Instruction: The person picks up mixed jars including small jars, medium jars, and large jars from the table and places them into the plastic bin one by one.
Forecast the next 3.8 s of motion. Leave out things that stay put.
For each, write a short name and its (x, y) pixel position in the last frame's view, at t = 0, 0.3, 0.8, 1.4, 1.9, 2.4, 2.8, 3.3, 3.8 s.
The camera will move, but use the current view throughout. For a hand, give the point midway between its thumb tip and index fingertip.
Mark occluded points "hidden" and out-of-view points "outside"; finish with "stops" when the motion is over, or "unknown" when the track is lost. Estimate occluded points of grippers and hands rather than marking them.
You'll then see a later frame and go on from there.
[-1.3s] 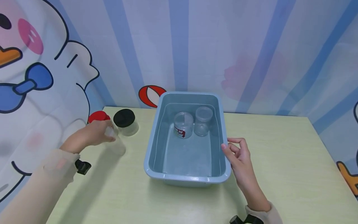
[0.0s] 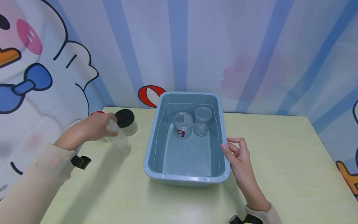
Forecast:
small clear jar with translucent lid: (119, 136) (117, 134) (116, 132) (114, 127) (120, 122) (123, 115) (126, 112) (135, 107) hidden
left hand: (121, 127) (121, 127) (121, 125) (120, 121) (125, 116) (128, 110) (131, 107) (139, 103) unknown

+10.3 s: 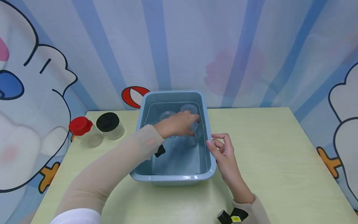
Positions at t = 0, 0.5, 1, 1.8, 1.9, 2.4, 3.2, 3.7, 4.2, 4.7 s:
left hand: (196, 128) (196, 128) (197, 129) (197, 131) (197, 131) (197, 130) (194, 127) (190, 121) (184, 118) unknown

